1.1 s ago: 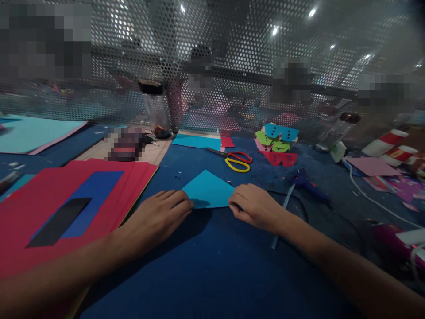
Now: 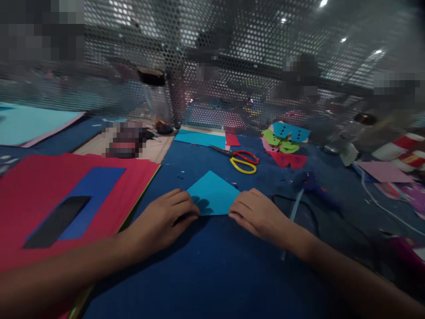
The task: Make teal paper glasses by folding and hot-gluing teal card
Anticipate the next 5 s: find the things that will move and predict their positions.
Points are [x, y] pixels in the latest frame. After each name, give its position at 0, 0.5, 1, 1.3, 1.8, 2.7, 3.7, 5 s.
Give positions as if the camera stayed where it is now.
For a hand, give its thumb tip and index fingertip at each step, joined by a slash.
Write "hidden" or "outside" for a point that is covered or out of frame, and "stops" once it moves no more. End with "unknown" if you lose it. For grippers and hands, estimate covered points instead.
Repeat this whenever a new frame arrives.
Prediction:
left hand: [196, 215]/[199, 219] [200, 217]/[200, 221] [201, 217]/[199, 221] [200, 216]/[199, 220] [199, 214]/[196, 216] [188, 213]/[185, 214] [172, 215]/[169, 216] unknown
right hand: [232, 216]/[231, 215] [234, 218]/[234, 220] [233, 219]/[233, 221] [233, 220]/[234, 222] [232, 216]/[240, 219] [231, 216]/[242, 218] [243, 216]/[253, 220] [257, 218]/[265, 220]

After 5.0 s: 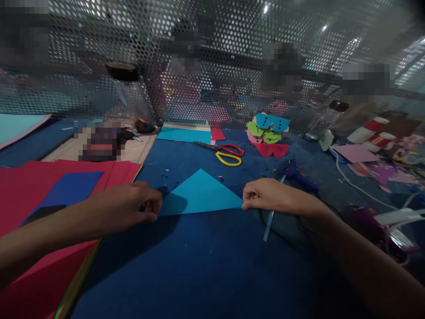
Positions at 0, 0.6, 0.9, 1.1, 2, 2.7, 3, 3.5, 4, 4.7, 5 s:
right hand: [242, 206]/[250, 208] [242, 207]/[249, 207] [238, 211]/[240, 201] [221, 216]/[223, 209] [213, 208]/[220, 209] [214, 208]/[219, 208] [214, 208]/[219, 208] [215, 208]/[220, 208] [226, 206]/[232, 208] [229, 207]/[238, 206] [231, 206]/[239, 207]

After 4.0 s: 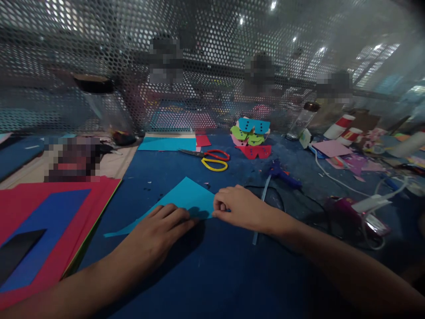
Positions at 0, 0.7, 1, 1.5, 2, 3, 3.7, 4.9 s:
left hand: [179, 227]/[199, 224] [181, 228]/[202, 223] [182, 228]/[201, 223] [183, 228]/[202, 223] [183, 227]/[203, 222] [182, 228]/[203, 222] [182, 228]/[203, 222] [179, 221]/[182, 223]
right hand: [214, 214]/[220, 214] [217, 214]/[226, 212] [218, 213]/[227, 212] [219, 214]/[229, 213] [224, 215]/[234, 214] [235, 212]/[244, 211] [242, 210]/[237, 208] [206, 216]/[207, 215]

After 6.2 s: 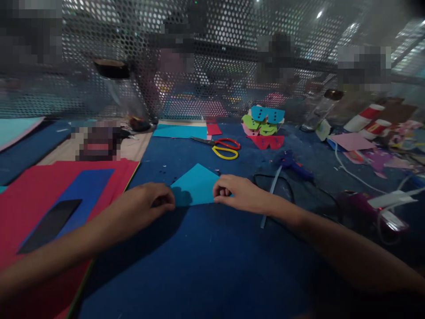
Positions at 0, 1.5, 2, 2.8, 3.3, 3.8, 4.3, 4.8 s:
left hand: [175, 203]/[172, 207] [149, 206]/[147, 209] [150, 208]/[145, 210] [171, 206]/[167, 209] [171, 203]/[169, 205] [169, 206]/[174, 208] [162, 222]/[173, 215] [162, 223]/[179, 210]

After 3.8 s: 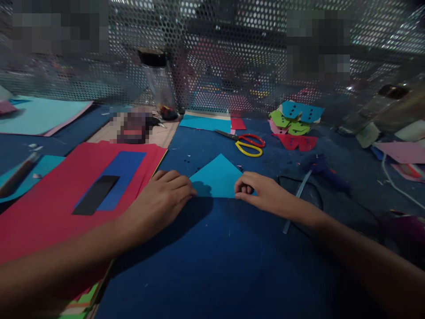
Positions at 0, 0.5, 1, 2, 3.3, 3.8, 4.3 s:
left hand: [192, 194]/[195, 197] [184, 208]/[193, 203] [184, 209]/[200, 199] [204, 212]/[213, 199] [216, 215]/[225, 198] [213, 214]/[226, 197] [212, 214]/[225, 197]
right hand: [237, 195]/[237, 195] [237, 195]/[237, 195] [237, 195]/[238, 195] [238, 195]/[238, 195] [242, 194]/[241, 195] [257, 196]/[255, 195] [270, 196]/[261, 194]

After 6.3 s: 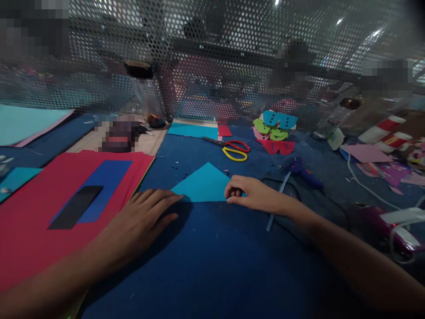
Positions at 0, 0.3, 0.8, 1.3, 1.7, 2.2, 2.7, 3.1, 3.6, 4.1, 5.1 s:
left hand: [177, 215]/[183, 200] [174, 198]/[171, 201] [176, 198]/[167, 200] [171, 198]/[160, 201] [169, 197]/[155, 201] [163, 199]/[177, 200] [174, 219]/[185, 203] [181, 225]/[184, 202] [176, 218]/[175, 202] [162, 210]/[159, 208] [174, 205]/[176, 205]

